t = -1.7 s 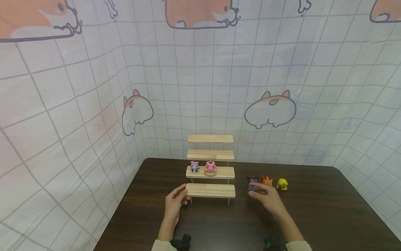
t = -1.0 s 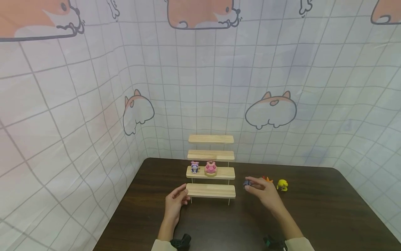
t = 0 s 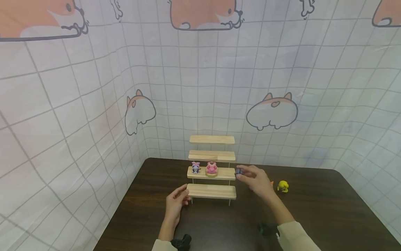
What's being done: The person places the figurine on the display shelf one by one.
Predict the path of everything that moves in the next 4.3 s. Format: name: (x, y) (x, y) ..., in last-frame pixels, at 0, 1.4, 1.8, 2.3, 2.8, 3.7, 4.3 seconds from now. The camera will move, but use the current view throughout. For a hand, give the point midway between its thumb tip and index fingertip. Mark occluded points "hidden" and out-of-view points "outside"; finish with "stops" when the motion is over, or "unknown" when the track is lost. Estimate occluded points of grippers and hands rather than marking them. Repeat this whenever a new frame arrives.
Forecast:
small gray-blue figurine: (238, 172) (228, 169) stops
right hand: (235, 169) (225, 166) (225, 166) (225, 166) (225, 166) (244, 172) (271, 181)

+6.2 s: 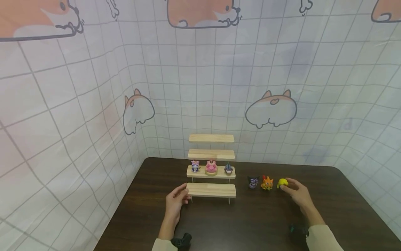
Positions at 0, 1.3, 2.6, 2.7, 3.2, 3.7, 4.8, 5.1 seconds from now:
yellow figurine: (283, 184) (283, 183) (283, 181) (283, 180) (282, 180) (276, 181) (249, 182) (241, 183)
right hand: (280, 179) (280, 178) (279, 175) (279, 175) (279, 175) (273, 176) (247, 178) (239, 178)

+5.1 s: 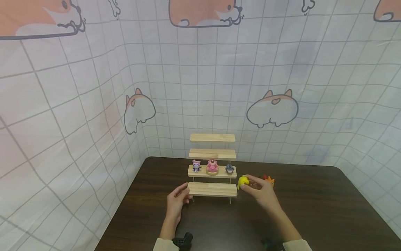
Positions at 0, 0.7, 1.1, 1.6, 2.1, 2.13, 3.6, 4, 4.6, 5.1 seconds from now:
yellow figurine: (243, 183) (226, 184) (217, 185) (209, 184) (204, 184) (204, 184) (198, 184) stops
right hand: (240, 178) (224, 180) (214, 181) (207, 180) (202, 179) (202, 179) (197, 180) stops

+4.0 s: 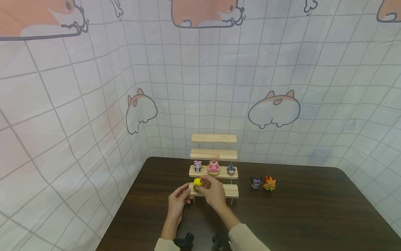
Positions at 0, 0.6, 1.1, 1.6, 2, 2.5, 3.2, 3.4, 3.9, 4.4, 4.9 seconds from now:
right hand: (197, 180) (197, 180) (197, 180) (204, 185) (218, 192) (252, 189) (275, 182) (275, 180) (270, 180) (267, 180) (266, 180)

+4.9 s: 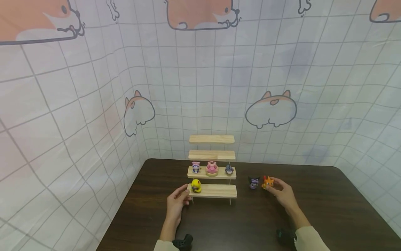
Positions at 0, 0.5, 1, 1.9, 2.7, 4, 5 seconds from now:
orange spiky figurine: (268, 183) (268, 183) (269, 183) (270, 184) (265, 186) (236, 189) (221, 188)
right hand: (265, 180) (265, 180) (266, 179) (267, 179) (262, 180) (234, 186) (219, 185)

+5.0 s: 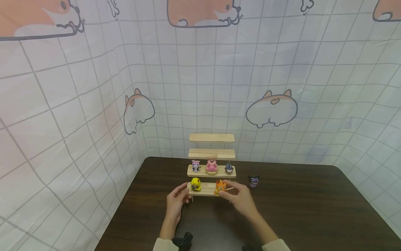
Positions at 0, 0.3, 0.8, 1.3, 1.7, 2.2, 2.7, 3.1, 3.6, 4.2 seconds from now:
orange spiky figurine: (221, 187) (217, 186) (215, 184) stops
right hand: (218, 184) (215, 183) (212, 181) (212, 180) (211, 180) (210, 180) (211, 181) (219, 184) (241, 187) (257, 186)

